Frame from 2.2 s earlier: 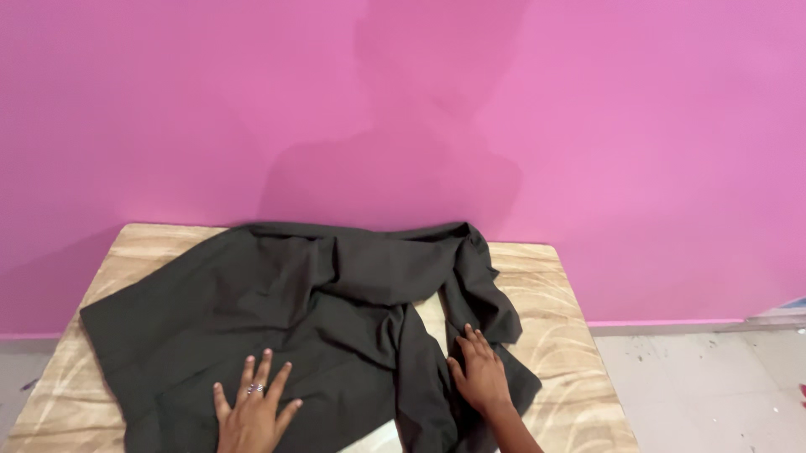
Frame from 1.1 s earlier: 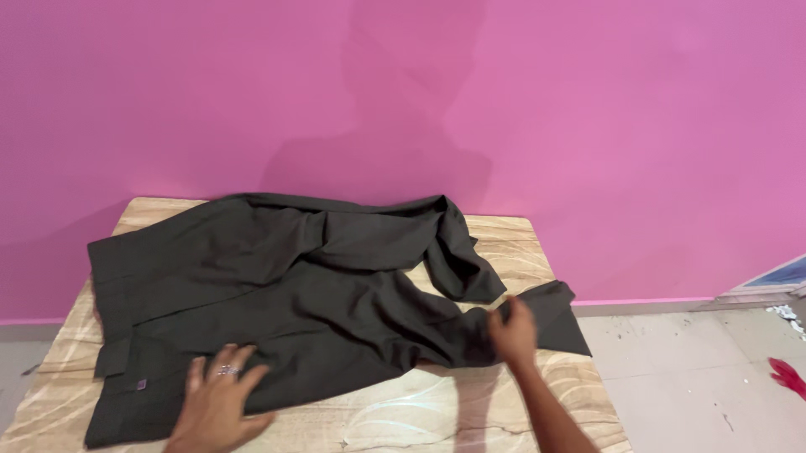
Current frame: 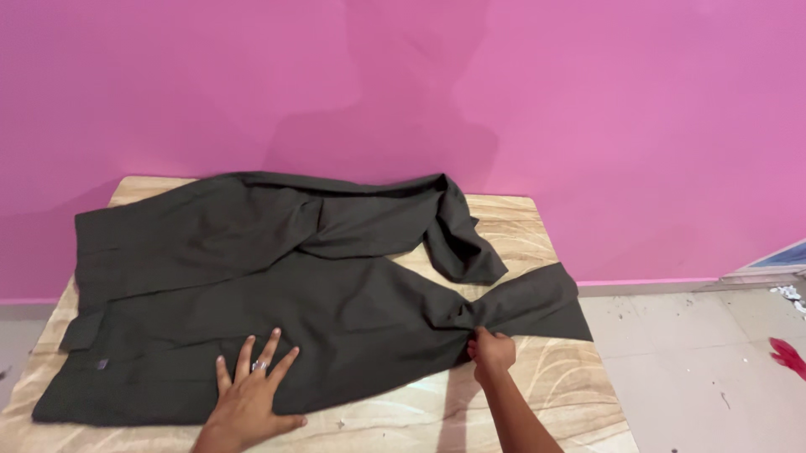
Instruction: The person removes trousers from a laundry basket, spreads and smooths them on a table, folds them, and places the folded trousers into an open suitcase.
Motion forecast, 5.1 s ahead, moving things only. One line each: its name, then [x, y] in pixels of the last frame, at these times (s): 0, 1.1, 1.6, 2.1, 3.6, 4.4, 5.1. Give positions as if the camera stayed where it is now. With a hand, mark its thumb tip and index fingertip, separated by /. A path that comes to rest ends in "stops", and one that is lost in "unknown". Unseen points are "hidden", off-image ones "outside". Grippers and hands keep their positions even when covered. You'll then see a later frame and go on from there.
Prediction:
dark grey trousers: [296, 279] [294, 287] [296, 285] [296, 284] [301, 275] [312, 276] [317, 279]
left hand: [305, 427]/[294, 354] [297, 399]/[320, 374] [285, 403]/[313, 382] [289, 400]/[281, 364] [456, 287]/[456, 266] [380, 351]/[375, 310] [358, 299]/[359, 280]
right hand: [478, 328]/[482, 332] [549, 269]/[544, 266] [581, 276]/[579, 255] [565, 312]/[575, 311] [481, 245]/[458, 246] [576, 318]/[605, 338] [466, 290]/[469, 283]

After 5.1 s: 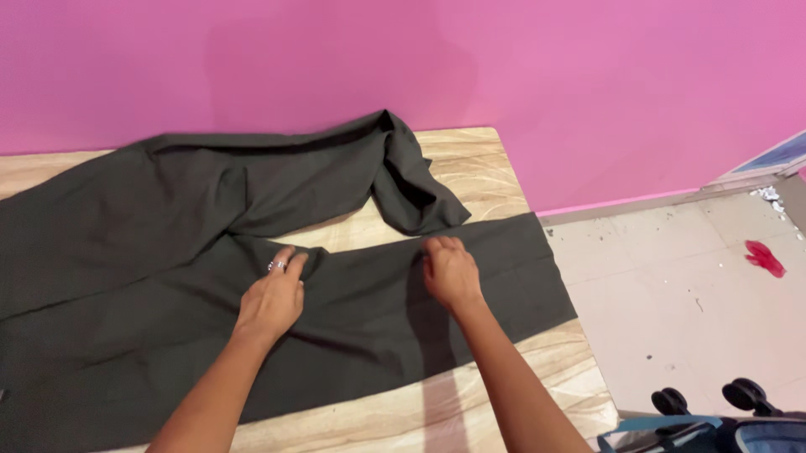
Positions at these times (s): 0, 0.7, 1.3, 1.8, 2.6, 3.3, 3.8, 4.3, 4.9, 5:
dark grey trousers: [246, 264] [257, 256] [269, 252] [285, 263] [276, 256] [283, 248] [285, 250] [284, 258] [266, 266] [267, 268]
left hand: [299, 282]/[301, 259] [304, 279]/[299, 226] [300, 296]/[300, 231] [307, 295]/[316, 255] [255, 242]/[247, 219] [240, 246]/[235, 252] [246, 241]/[241, 256] [257, 259]/[249, 251] [238, 283]/[236, 246] [239, 285]/[236, 245]
right hand: [427, 258]/[431, 249] [445, 222]/[453, 214] [543, 178]/[547, 181] [411, 232]/[420, 204] [390, 241]/[405, 212] [400, 225]/[414, 198] [327, 242]/[324, 233] [348, 244]/[363, 208] [430, 239]/[448, 212] [430, 238]/[448, 213]

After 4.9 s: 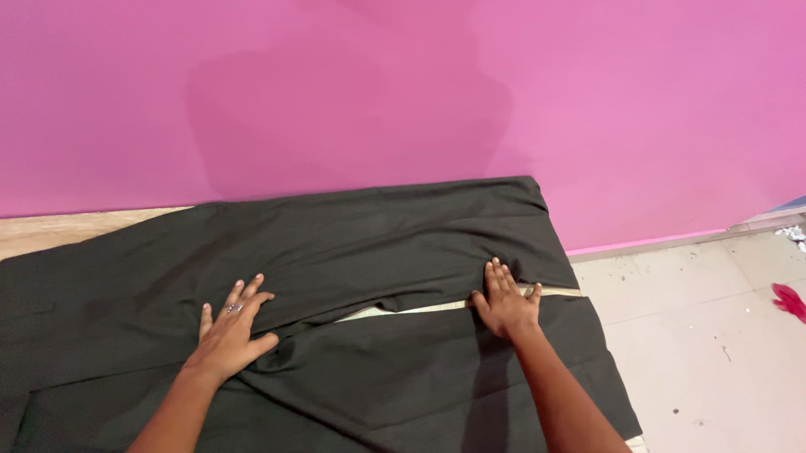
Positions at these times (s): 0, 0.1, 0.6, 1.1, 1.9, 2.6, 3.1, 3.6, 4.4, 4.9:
dark grey trousers: [302, 322] [304, 323] [303, 331] [304, 333] [311, 331] [305, 320] [323, 316] [324, 335] [324, 344] [320, 346]
left hand: [274, 343]/[272, 300] [275, 344]/[272, 299] [277, 347]/[273, 295] [272, 356]/[273, 296] [275, 341]/[274, 298] [246, 350]/[227, 321] [212, 413]/[181, 363] outside/[178, 400] outside outside
right hand: [474, 292]/[491, 262] [473, 290]/[491, 262] [468, 293]/[488, 258] [562, 272]/[559, 278] [466, 291]/[493, 266] [458, 322]/[490, 298] [458, 306]/[487, 282] [408, 372]/[428, 331] outside/[461, 434] outside/[487, 425]

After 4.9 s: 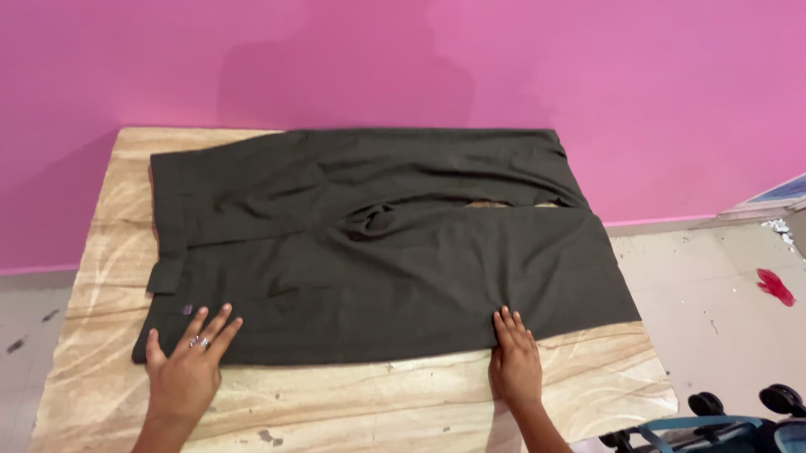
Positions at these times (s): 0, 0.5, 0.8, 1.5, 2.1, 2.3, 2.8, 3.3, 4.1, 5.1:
dark grey trousers: [378, 242] [381, 235] [383, 227] [372, 208] [351, 238] [361, 245] [366, 254] [364, 260] [370, 267] [365, 278]
left hand: [207, 355]/[237, 320] [183, 330]/[202, 316] [170, 288]/[179, 272] [170, 184]/[166, 173] [226, 203]/[178, 170] [257, 235]/[229, 208] [255, 247]/[232, 219] [183, 250]/[130, 237] [174, 251]/[156, 242] [155, 267]/[139, 257]
right hand: [502, 347]/[498, 314] [565, 315]/[557, 306] [589, 298]/[593, 297] [574, 189]/[576, 190] [487, 213]/[505, 191] [458, 244]/[477, 220] [455, 253]/[474, 228] [439, 229]/[444, 204] [435, 234]/[427, 195] [493, 235]/[499, 225]

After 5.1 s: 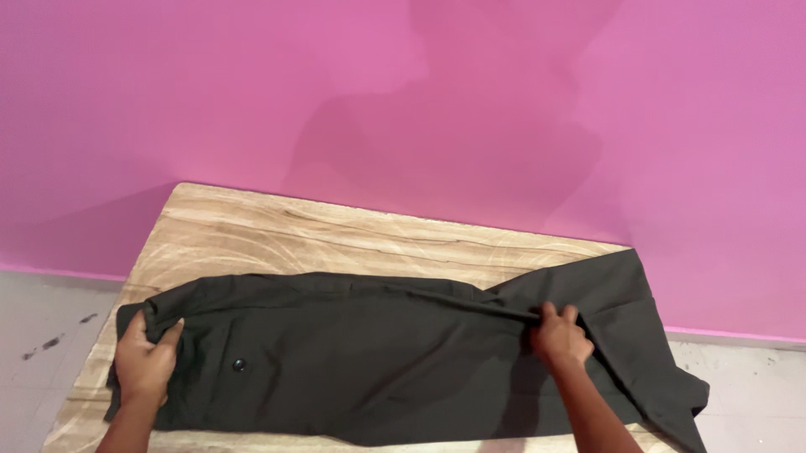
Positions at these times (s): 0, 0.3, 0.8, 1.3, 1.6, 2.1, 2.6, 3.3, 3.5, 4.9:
dark grey trousers: [390, 359] [389, 357] [392, 339] [396, 342] [397, 342] [394, 336] [398, 321] stops
left hand: [180, 320]/[167, 307] [176, 318]/[162, 304] [162, 318]/[143, 317] [146, 304]/[138, 293] [154, 301]/[139, 288] [238, 340]/[227, 302] [282, 336]/[278, 310] [283, 344]/[285, 336] [293, 342]/[282, 332] [306, 352]/[276, 318]
right hand: [536, 326]/[544, 314] [600, 326]/[610, 326] [522, 282]/[544, 265] [456, 325]/[486, 296] [456, 326]/[486, 299] [458, 318]/[490, 291] [450, 319]/[478, 295] [416, 395]/[413, 384] [401, 414]/[411, 415] [418, 376]/[425, 396]

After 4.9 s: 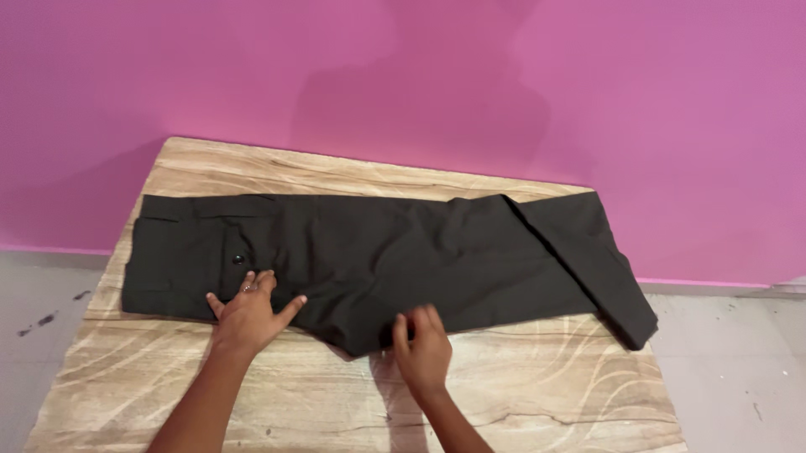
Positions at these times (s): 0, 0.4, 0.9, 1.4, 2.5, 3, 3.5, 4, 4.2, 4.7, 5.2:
dark grey trousers: [380, 268] [374, 265] [373, 286] [368, 293] [386, 293] [386, 296] [389, 304] [423, 295] [438, 300] [438, 310] [437, 310]
left hand: [300, 303]/[270, 275] [296, 297]/[269, 266] [380, 297]/[370, 265] [343, 297]/[332, 267] [350, 283]/[332, 251] [342, 287]/[329, 255] [335, 289]/[324, 255] [367, 271]/[378, 240] [381, 276]/[392, 239] [400, 269]/[414, 233] [407, 273]/[402, 248]
right hand: [405, 317]/[413, 336] [396, 331]/[407, 296] [399, 326]/[399, 318] [553, 294]/[562, 295] [534, 263]/[555, 247] [533, 268]/[554, 252] [531, 279]/[553, 261] [526, 288]/[546, 269] [565, 268]/[569, 261] [604, 272]/[600, 258] [620, 281]/[605, 263]

